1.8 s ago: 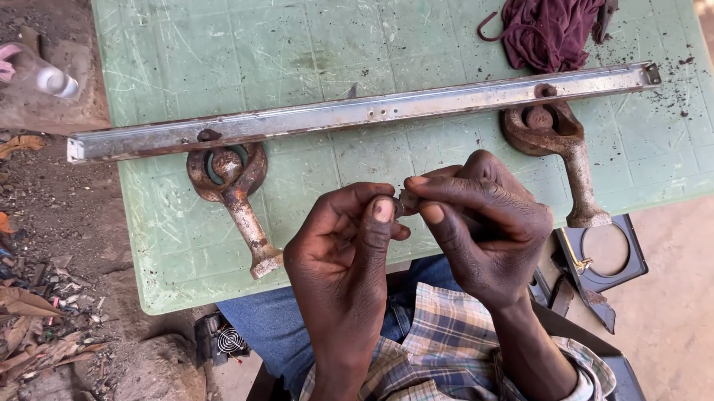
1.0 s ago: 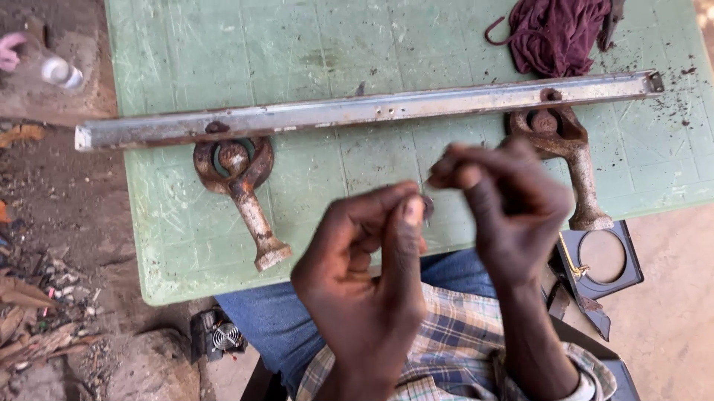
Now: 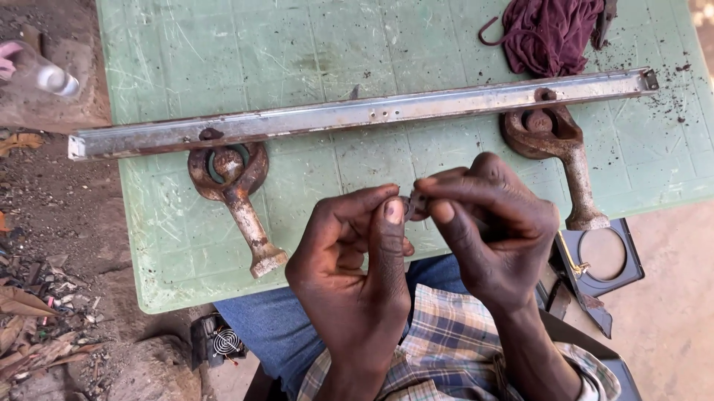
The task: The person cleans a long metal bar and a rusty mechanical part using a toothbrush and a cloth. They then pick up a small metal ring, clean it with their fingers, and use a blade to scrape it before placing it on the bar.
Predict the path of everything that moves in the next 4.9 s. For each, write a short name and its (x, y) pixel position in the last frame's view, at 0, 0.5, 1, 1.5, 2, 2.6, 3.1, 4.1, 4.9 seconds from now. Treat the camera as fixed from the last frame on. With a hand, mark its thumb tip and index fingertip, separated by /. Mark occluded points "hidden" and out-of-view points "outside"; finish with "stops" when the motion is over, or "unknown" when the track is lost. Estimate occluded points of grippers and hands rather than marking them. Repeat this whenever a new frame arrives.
small dark metal ring: (405, 207) (401, 204) (389, 201) (405, 205) (408, 204) (400, 197) stops
flat metal utility blade: (415, 203) (414, 204) (412, 199) (423, 195) (418, 194) (408, 188) (404, 184) (457, 154) (405, 180)
left hand: (392, 204)/(391, 194) (390, 201)/(385, 190) (377, 205)/(370, 187) (402, 222)/(381, 196) (409, 223)/(391, 198) (399, 215)/(381, 191) (396, 213)/(379, 189) (390, 211)/(380, 191) (396, 215)/(377, 195)
right hand: (435, 203)/(427, 184) (429, 209)/(420, 187) (425, 205)/(423, 181) (434, 202)/(438, 182) (434, 203)/(432, 184) (420, 200)/(418, 179) (416, 191)/(414, 173) (472, 165)/(475, 148) (421, 189)/(418, 171)

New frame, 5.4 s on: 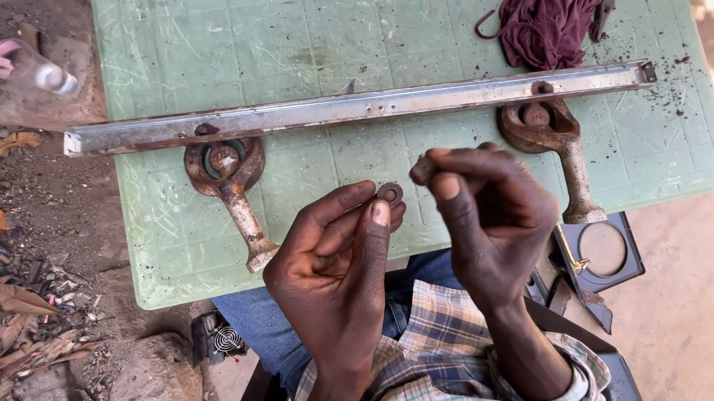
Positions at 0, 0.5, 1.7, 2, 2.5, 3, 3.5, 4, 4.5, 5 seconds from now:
small dark metal ring: (389, 194) (395, 199) (381, 196) (374, 201) (385, 207) (387, 207) (381, 187) stops
flat metal utility blade: (425, 172) (404, 188) (421, 171) (420, 189) (401, 207) (398, 215) (465, 156) (443, 172) (484, 173) (695, 169)
maroon cloth: (546, 30) (546, 30) (546, 30) (546, 30) (546, 30) (546, 30) (546, 30) (546, 30) (546, 30) outside
left hand: (382, 210)/(372, 189) (383, 211)/(382, 189) (386, 214)/(378, 176) (364, 208)/(380, 195) (377, 225)/(378, 205) (377, 220)/(380, 204) (351, 206)/(360, 215) (436, 172)/(433, 174) (407, 145)/(422, 88) outside/(549, 29)
right hand: (443, 180)/(439, 159) (420, 199)/(418, 177) (435, 180)/(430, 157) (431, 203)/(429, 175) (406, 211)/(409, 194) (415, 216)/(403, 202) (481, 154)/(470, 157) (452, 184)/(450, 177) (499, 182)/(494, 181) (700, 189)/(698, 185)

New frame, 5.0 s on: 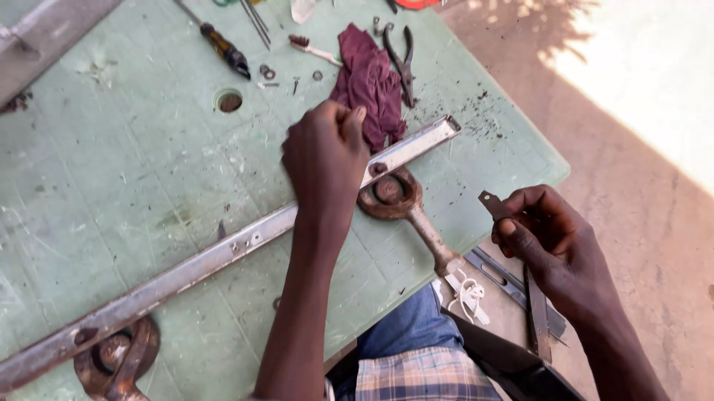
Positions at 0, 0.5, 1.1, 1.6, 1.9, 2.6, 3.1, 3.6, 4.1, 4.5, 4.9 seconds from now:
flat metal utility blade: (496, 208) (491, 160) hidden hidden hidden (230, 172) (245, 191) (263, 213) (218, 258) (321, 255) (315, 253)
maroon cloth: (369, 89) (346, 97) (274, 97) (184, 110) (210, 135) (242, 175) (238, 186) (123, 196) (162, 203) (20, 178) (121, 217)
left hand: (358, 109)/(351, 136) (283, 62)/(293, 77) outside (56, 82)/outside (113, 166)/(93, 179) (205, 208)/(203, 132) (208, 184)/(174, 169) (10, 203)/(28, 194) (63, 180)/(34, 181) outside (223, 298)/(233, 278)
right hand: (504, 224)/(505, 218) (496, 173)/(497, 171) (350, 128)/(346, 102) (282, 141)/(290, 133) (233, 70)/(242, 77) (250, 186)/(249, 185) (229, 220)/(245, 226) (275, 223)/(283, 236) (242, 269)/(251, 275) (331, 271)/(338, 275) (327, 271)/(318, 251)

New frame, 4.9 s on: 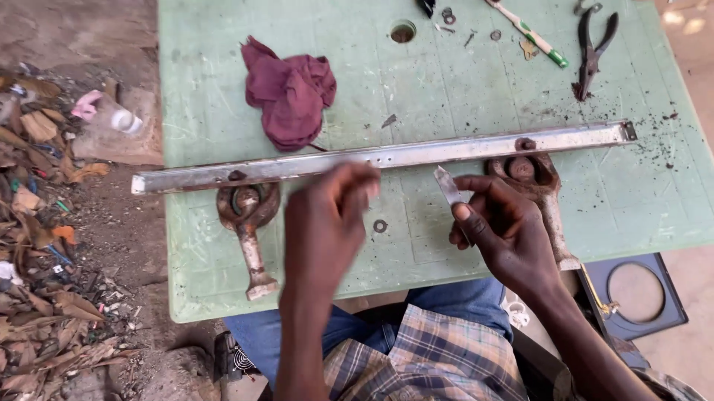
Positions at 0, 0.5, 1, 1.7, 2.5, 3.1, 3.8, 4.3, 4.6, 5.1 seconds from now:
small dark metal ring: (380, 226) (381, 228) (356, 223) (356, 243) (379, 262) (385, 266) (371, 263) (382, 265) (383, 268) (373, 272)
flat metal utility blade: (451, 190) (454, 193) (443, 212) (409, 237) (399, 254) (399, 262) (406, 260) (406, 263) (403, 269) (399, 273)
left hand: (364, 192)/(379, 179) (382, 234)/(379, 229) (350, 229)/(355, 214) (355, 253)/(359, 231) (383, 266)/(386, 245) (379, 270)/(389, 257) (367, 274)/(376, 251) (378, 269)/(381, 254) (379, 269)/(386, 263) (363, 276)/(388, 269)
right hand: (458, 209)/(451, 191) (456, 208)/(452, 190) (442, 223)/(448, 224) (385, 246)/(389, 240) (391, 255)/(389, 250) (397, 259)/(390, 255) (399, 262)/(402, 250) (398, 260)/(407, 261) (401, 263)/(407, 263) (401, 277)/(404, 263)

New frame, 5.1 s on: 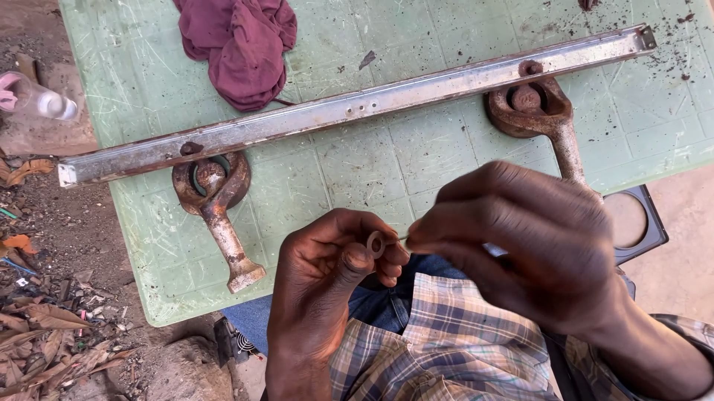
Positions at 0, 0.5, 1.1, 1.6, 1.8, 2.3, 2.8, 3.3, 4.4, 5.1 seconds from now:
small dark metal ring: (376, 244) (370, 240) (359, 231) (352, 225) (349, 223) (345, 228) (334, 202) (327, 208) (331, 207) (341, 223)
flat metal utility blade: (404, 238) (422, 226) (412, 189) (411, 183) (411, 192) (422, 183) stops
white and green toothbrush: outside outside outside outside outside outside (535, 145) (406, 227) (441, 243) (479, 225)
left hand: (365, 252)/(391, 236) (374, 255)/(367, 223) (359, 248)/(361, 196) (353, 238)/(356, 202) (349, 236)/(350, 206) (341, 239)/(345, 210) (341, 216)/(330, 184) (329, 223)/(325, 190) (339, 214)/(321, 192) (351, 237)/(324, 213)
right hand: (415, 246)/(416, 229) (423, 221)/(434, 217) (417, 186)/(414, 183) (414, 176)/(399, 179) (420, 183)/(405, 176) outside (579, 175)/(582, 154) (427, 234)/(422, 230) (463, 249)/(444, 244) (514, 230)/(490, 230)

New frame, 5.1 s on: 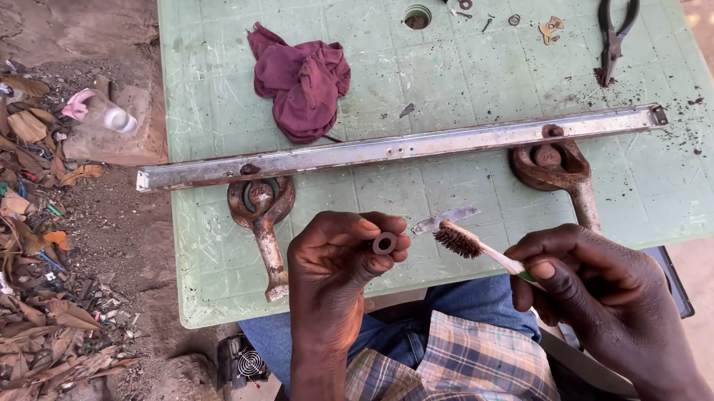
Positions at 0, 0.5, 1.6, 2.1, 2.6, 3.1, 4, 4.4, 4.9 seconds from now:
small dark metal ring: (384, 243) (388, 249) (438, 219) hidden hidden hidden (231, 162) (233, 163) hidden
white and green toothbrush: (502, 260) (504, 267) (556, 44) stops
left hand: (391, 256)/(370, 232) (397, 261)/(371, 241) (432, 219)/(429, 213) (237, 255)/(254, 237) (161, 180)/(120, 180) (153, 185)/(125, 183) (166, 185)/(140, 183) (164, 185)/(138, 184) (165, 188)/(134, 185)
right hand: (534, 267)/(511, 266) (532, 263)/(505, 269) (448, 224)/(438, 225) (397, 163)/(392, 153) (281, 142)/(276, 138) (248, 147)/(245, 151) (255, 146)/(230, 145) (253, 157)/(219, 159) (251, 160)/(234, 177)

